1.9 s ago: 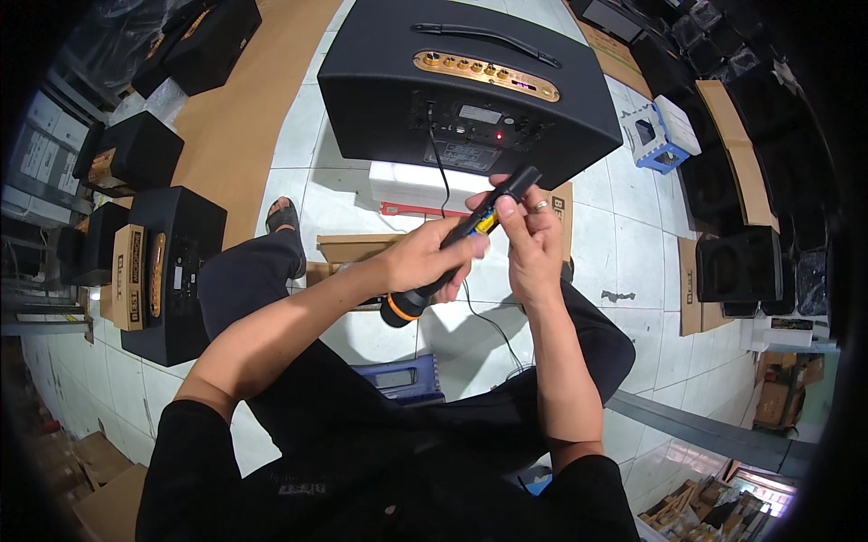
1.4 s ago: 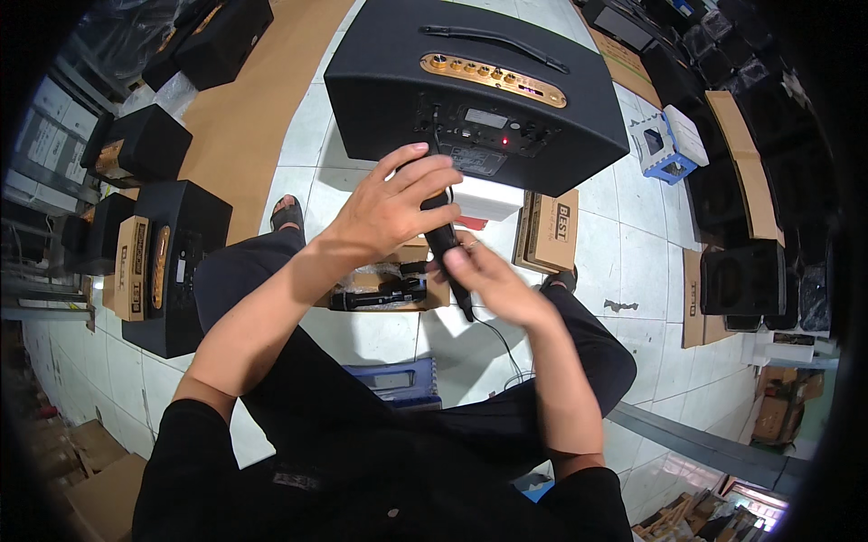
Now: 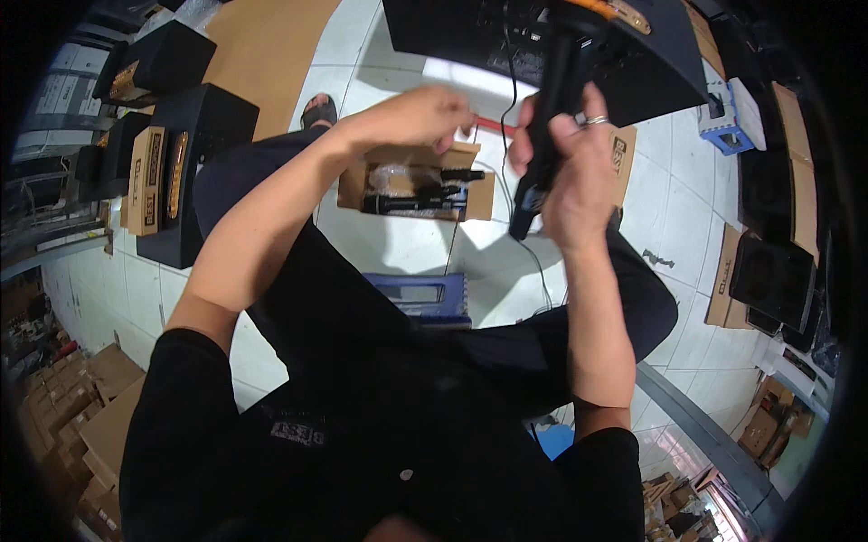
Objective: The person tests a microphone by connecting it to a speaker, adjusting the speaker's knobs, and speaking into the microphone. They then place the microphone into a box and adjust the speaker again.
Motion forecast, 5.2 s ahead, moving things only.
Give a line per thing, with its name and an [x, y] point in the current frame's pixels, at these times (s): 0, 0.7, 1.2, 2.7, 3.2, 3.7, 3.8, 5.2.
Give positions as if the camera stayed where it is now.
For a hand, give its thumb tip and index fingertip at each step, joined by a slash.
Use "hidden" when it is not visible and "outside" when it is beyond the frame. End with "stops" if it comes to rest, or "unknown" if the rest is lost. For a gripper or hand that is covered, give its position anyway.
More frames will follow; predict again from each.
black microphone with orange ring: [553, 115] [643, 100] [717, 280] [636, 232] [646, 237] [630, 234] [626, 228] [610, 225]
black microphone with grey ring: [411, 206] [412, 206] [406, 137] outside outside [537, 2] [521, 7] [500, 25]
left hand: [468, 119]/[462, 133] [371, 208]/[382, 190] [382, 153]/[413, 120] [524, 49]/outside [530, 52]/[529, 2] [517, 58]/[518, 11] [508, 52]/[506, 13] [507, 70]/[501, 31]
right hand: [560, 118]/[550, 82] [646, 130]/[633, 91] [688, 310]/[723, 223] [584, 265]/[644, 225] [588, 277]/[651, 237] [584, 275]/[620, 235] [584, 277]/[621, 237] [576, 270]/[604, 230]

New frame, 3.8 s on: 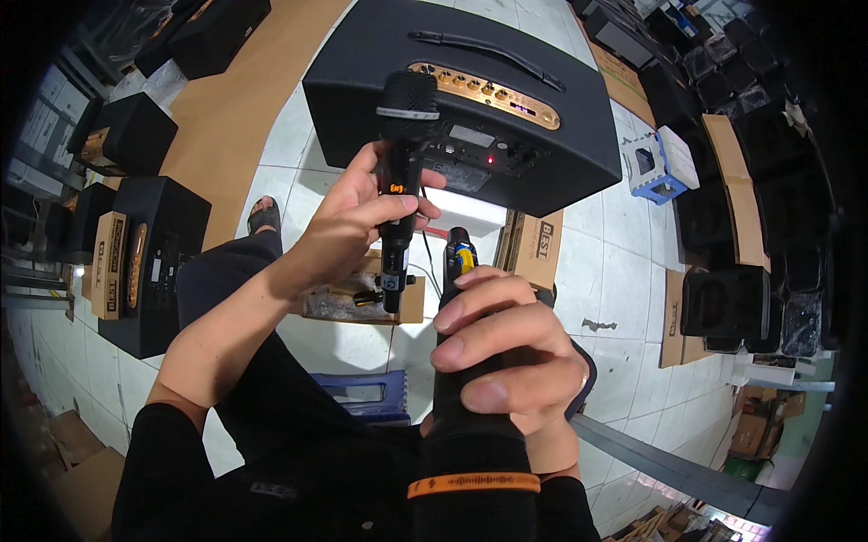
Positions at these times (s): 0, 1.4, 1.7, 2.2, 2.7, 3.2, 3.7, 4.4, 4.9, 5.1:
black microphone with orange ring: [471, 386] [461, 382] [460, 381] [453, 381] [454, 368] [561, 253] [533, 241] [535, 241] [527, 249] [537, 256]
black microphone with grey ring: [400, 187] [389, 196] [386, 196] [380, 200] [366, 211] [369, 363] [355, 359] [367, 369] [352, 372] [358, 380]
left hand: [411, 199]/[417, 149] [414, 211]/[413, 165] [411, 206]/[409, 169] [408, 211]/[400, 188] [413, 248]/[406, 220] [417, 430]/[402, 378] [399, 429]/[384, 374] [412, 440]/[399, 382] [398, 438]/[383, 384] [405, 436]/[388, 388]
right hand: [440, 421]/[456, 400] [437, 415]/[447, 394] [434, 412]/[446, 393] [427, 408]/[435, 393] [457, 405]/[454, 369] [522, 282]/[568, 223] [502, 264]/[537, 206] [524, 223]/[539, 203] [544, 198]/[542, 206] [558, 206]/[555, 213]

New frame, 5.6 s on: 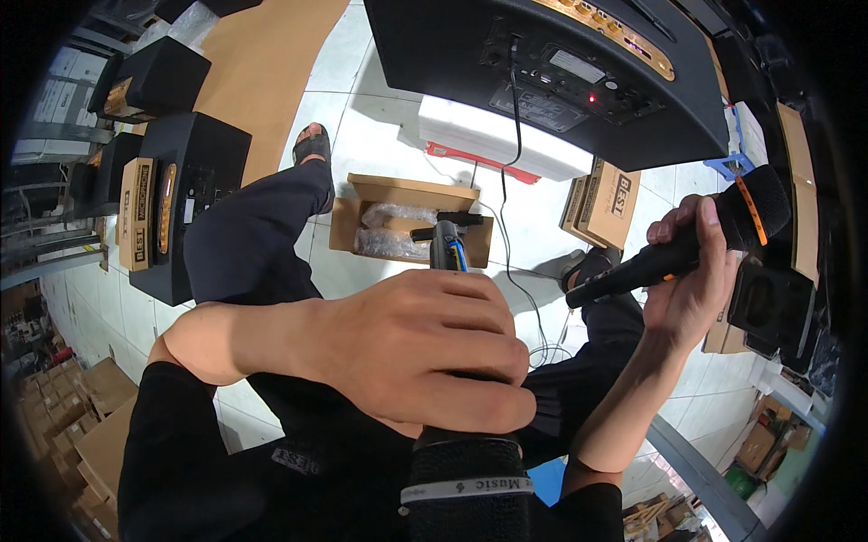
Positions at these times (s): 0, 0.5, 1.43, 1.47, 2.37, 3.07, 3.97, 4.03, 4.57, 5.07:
black microphone with orange ring: [678, 251] [686, 263] [720, 282] [723, 287] [651, 362] [658, 354] [663, 361] [661, 362] [667, 358] [670, 353]
black microphone with grey ring: [460, 379] [461, 388] [411, 251] stops
left hand: [502, 448]/[508, 403] [498, 444]/[508, 400] [439, 230]/[433, 216] [445, 220]/[436, 209] outside outside outside outside outside outside
right hand: [709, 203]/[700, 202] [732, 224]/[719, 219] [760, 253]/[745, 246] [760, 250]/[745, 243] [604, 400]/[641, 375] [612, 400]/[629, 382] [619, 412]/[637, 392] [619, 412]/[637, 390] [629, 420]/[642, 390] [633, 400]/[648, 382]

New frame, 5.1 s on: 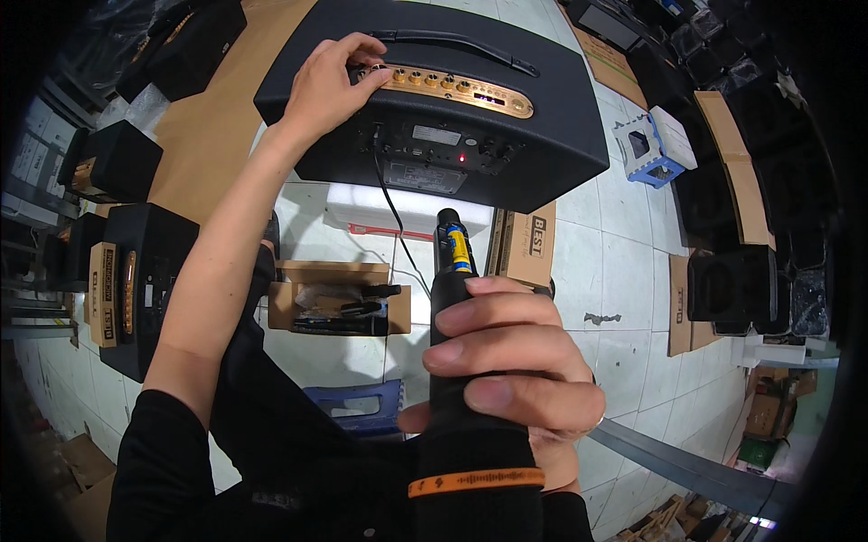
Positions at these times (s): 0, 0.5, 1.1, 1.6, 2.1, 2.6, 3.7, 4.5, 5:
left hand: [381, 73]/[381, 51] [393, 66]/[391, 49] [461, 86]/[470, 56] stops
right hand: [438, 414]/[440, 396] [428, 411]/[443, 396] [424, 405]/[450, 388] [417, 412]/[444, 392] [420, 409]/[451, 392] [421, 405]/[447, 391] [422, 405]/[444, 392] [425, 401]/[446, 392] [426, 389]/[443, 382]

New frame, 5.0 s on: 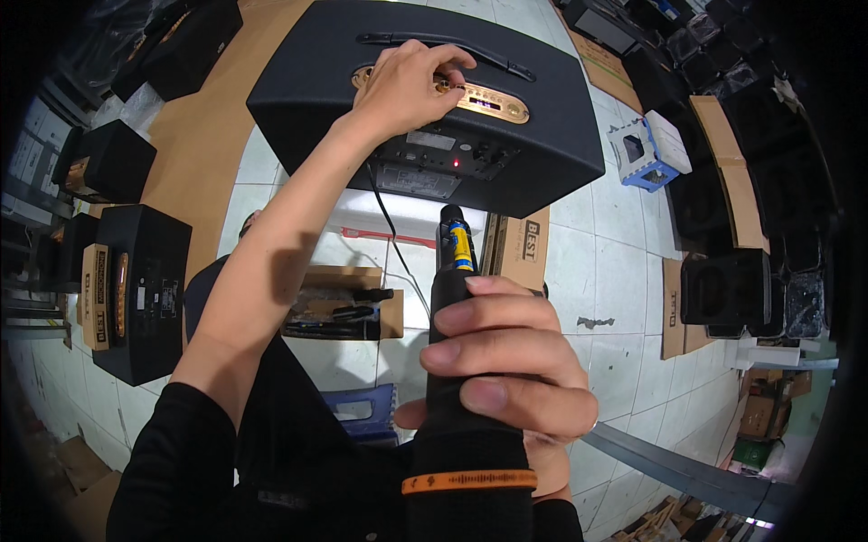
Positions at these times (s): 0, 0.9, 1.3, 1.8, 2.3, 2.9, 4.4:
black microphone with orange ring: [462, 369] [475, 379] [480, 393] [505, 402] [496, 265] [492, 265] [505, 269]
left hand: [456, 88]/[467, 66] [377, 71]/[383, 33] [376, 80]/[381, 39] [376, 80]/[386, 43] [383, 80]/[389, 45] [378, 76]/[386, 44] [392, 108]/[386, 88]
right hand: [419, 402]/[436, 396] [426, 416]/[450, 410] [438, 431]/[466, 421] [499, 407]/[489, 352] [502, 288]/[521, 197] [483, 304]/[518, 199] [484, 309]/[544, 208]

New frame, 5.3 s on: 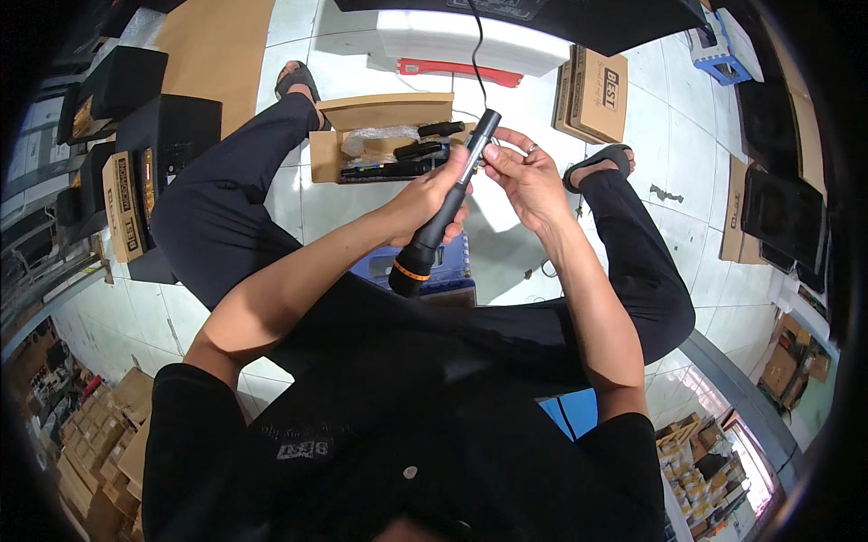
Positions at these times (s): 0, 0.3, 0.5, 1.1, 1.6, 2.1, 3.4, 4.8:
black microphone with orange ring: [442, 210] [464, 226] [464, 228] [446, 228] [400, 183] [382, 155] [419, 160] [422, 145]
black microphone battery cover: [441, 129] [441, 129] [441, 129] [441, 129] [441, 129] [440, 127] [481, 146] [469, 145]
yellow and blue battery: hidden hidden [499, 189] [495, 196] [487, 218] [480, 239] stops
yellow and blue battery: hidden hidden hidden [480, 185] hidden hidden [491, 240] [491, 240]
left hand: [461, 148]/[470, 194] [496, 177]/[488, 204] [473, 164]/[478, 202] [467, 173]/[463, 204] [406, 195]/[396, 173] [388, 161]/[382, 148] [451, 169]/[443, 136] [433, 153]/[432, 127]
right hand: [489, 146]/[493, 131] [504, 163]/[516, 147] [515, 173]/[521, 166] [492, 170]/[488, 170] [504, 249]/[516, 234] [461, 134]/[462, 123] [514, 141]/[520, 156] [508, 139]/[511, 168]

